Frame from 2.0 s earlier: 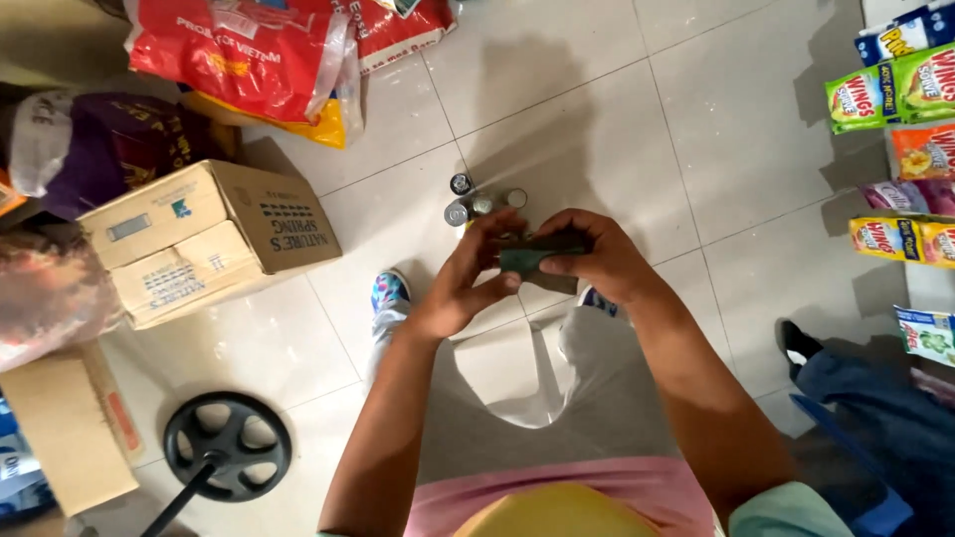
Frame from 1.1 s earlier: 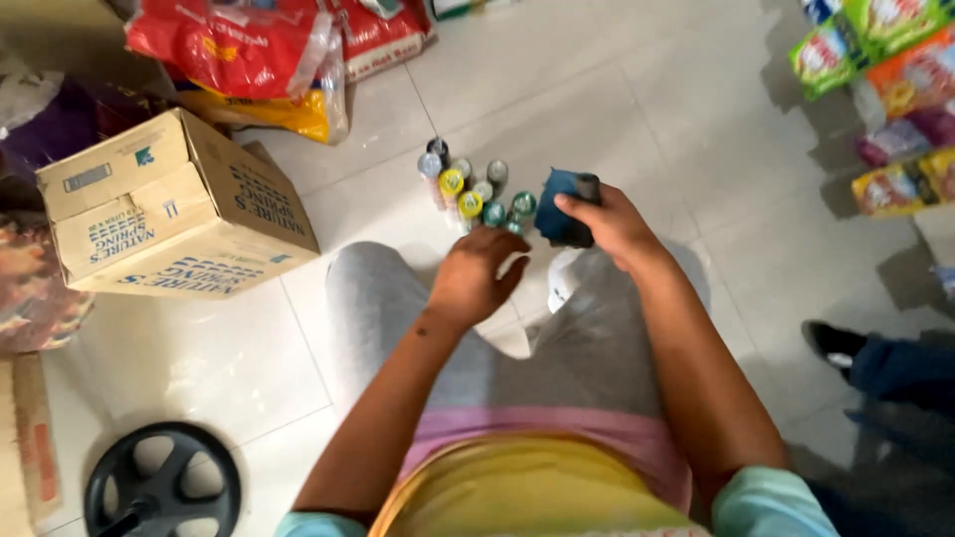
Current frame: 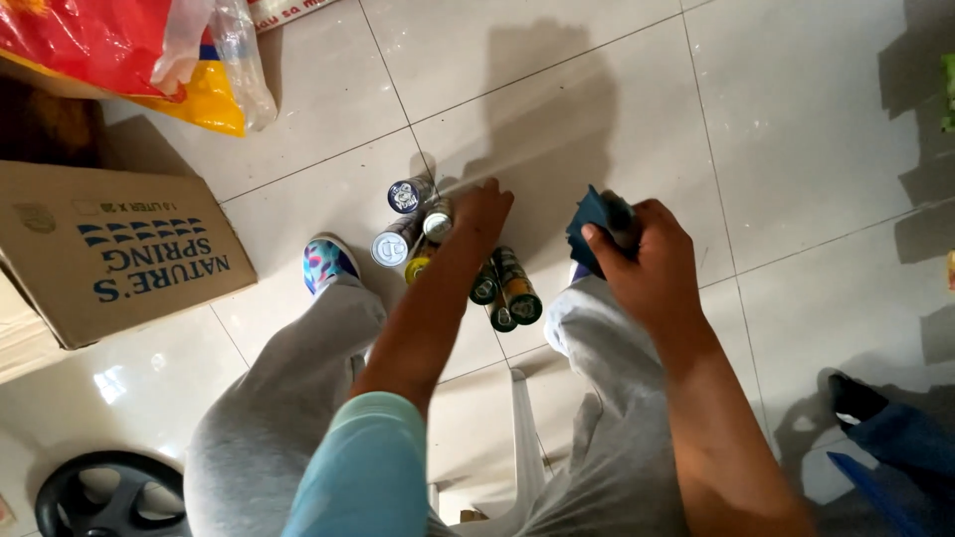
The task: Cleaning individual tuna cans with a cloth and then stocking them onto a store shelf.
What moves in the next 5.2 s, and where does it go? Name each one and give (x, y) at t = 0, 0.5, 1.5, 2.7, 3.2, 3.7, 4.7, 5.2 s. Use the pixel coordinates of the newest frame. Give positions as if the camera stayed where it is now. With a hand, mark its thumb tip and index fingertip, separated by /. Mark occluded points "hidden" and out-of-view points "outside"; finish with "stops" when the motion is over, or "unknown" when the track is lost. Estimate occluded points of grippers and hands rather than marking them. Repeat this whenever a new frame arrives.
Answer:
dark blue cloth: (600, 228) (573, 275) outside outside outside outside outside outside
green Fresca tuna can: hidden (443, 465) outside outside outside outside outside outside
left hand: (488, 229)/(500, 201) (394, 476)/(433, 363) outside outside outside outside outside outside
right hand: (588, 229)/(610, 227) (563, 282)/(574, 254) outside outside outside outside outside outside

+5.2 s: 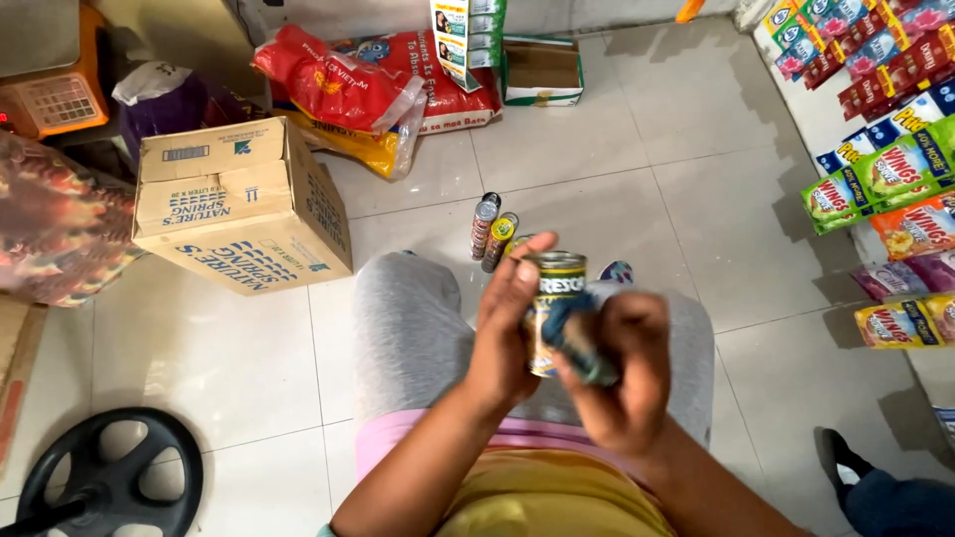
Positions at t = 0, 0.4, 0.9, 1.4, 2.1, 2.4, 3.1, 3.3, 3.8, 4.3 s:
dark blue cloth: (576, 337) (585, 331) (553, 339) (613, 221) (566, 176) (528, 267) (507, 329) (518, 278) (493, 281) (511, 277)
green Fresca tuna can: (555, 310) (569, 321) (540, 296) (592, 250) (553, 242) (523, 216) (492, 311) (521, 336) (506, 337) (513, 331)
left hand: (525, 268)/(552, 238) (524, 274)/(583, 262) (486, 254)/(543, 251) (561, 171)/(634, 186) (509, 185)/(565, 190) (475, 172)/(534, 175) (437, 260)/(512, 259) (469, 279)/(532, 271) (456, 276)/(514, 269) (463, 265)/(521, 258)
right hand: (563, 358)/(585, 329) (572, 350)/(586, 319) (556, 397)/(567, 317) (599, 265)/(627, 206) (561, 199)/(577, 167) (540, 288)/(547, 253) (526, 350)/(520, 308) (521, 300)/(528, 261) (503, 300)/(504, 265) (520, 298)/(521, 266)

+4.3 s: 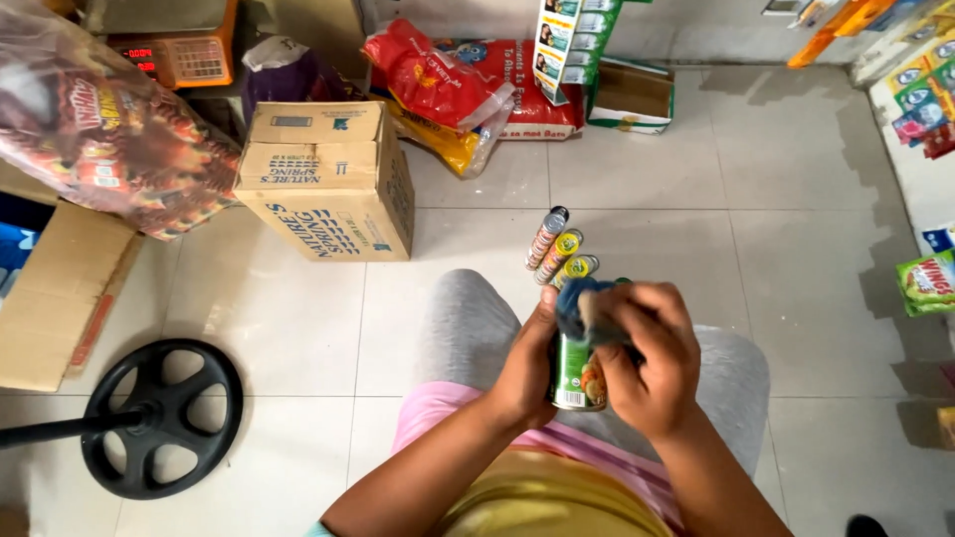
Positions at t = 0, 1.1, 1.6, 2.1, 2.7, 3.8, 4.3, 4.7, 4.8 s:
dark blue cloth: (591, 310) (617, 333) (584, 378) (587, 381) (567, 404) (585, 382) (612, 362) (633, 336) (636, 339)
green Fresca tuna can: (577, 362) (597, 374) (583, 324) (579, 321) (575, 333) (579, 326) (599, 347) (607, 377) (602, 382)
left hand: (541, 287)/(598, 291) (568, 295)/(631, 320) (539, 274)/(596, 289) (546, 267)/(596, 283) (543, 266)/(599, 293) (543, 273)/(593, 292) (575, 284)/(621, 306) (586, 293)/(651, 316) (588, 300)/(649, 317)
right hand: (596, 333)/(604, 301) (624, 358)/(627, 327) (612, 401)/(596, 364) (582, 403)/(593, 369) (585, 425)/(572, 402) (593, 414)/(599, 377) (615, 393)/(632, 367) (634, 359)/(652, 336) (632, 362)/(662, 343)

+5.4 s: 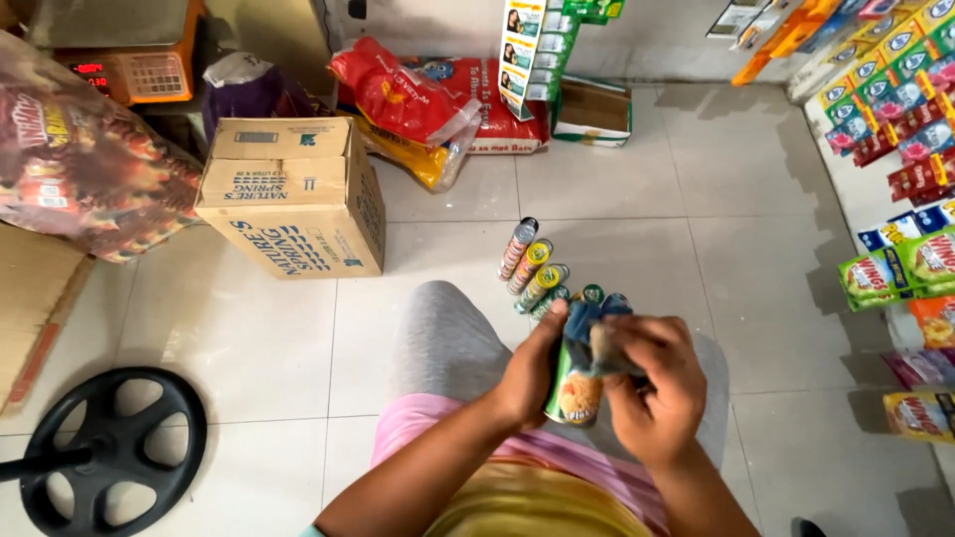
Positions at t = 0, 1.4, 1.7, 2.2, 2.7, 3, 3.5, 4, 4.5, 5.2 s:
dark blue cloth: (595, 334) (559, 392) (558, 375) (577, 343) (609, 331) (571, 386) (580, 357) (613, 326) (599, 340) (646, 352)
green Fresca tuna can: (576, 380) (562, 340) (561, 332) (562, 378) (585, 377) (567, 327) (565, 336) (585, 374) (577, 375) (599, 407)
left hand: (556, 300)/(612, 314) (523, 288)/(590, 309) (528, 292)/(578, 323) (539, 300)/(587, 309) (561, 305)/(609, 316) (529, 271)/(594, 287) (540, 277)/(584, 303) (553, 292)/(610, 300) (548, 296)/(598, 305) (585, 327)/(634, 355)
right hand: (601, 360)/(614, 334) (581, 405)/(578, 383) (567, 403)/(573, 369) (579, 371)/(595, 340) (611, 352)/(630, 323) (571, 411)/(585, 379) (592, 385)/(605, 362) (613, 352)/(639, 328) (596, 363)/(626, 346) (633, 371)/(672, 351)

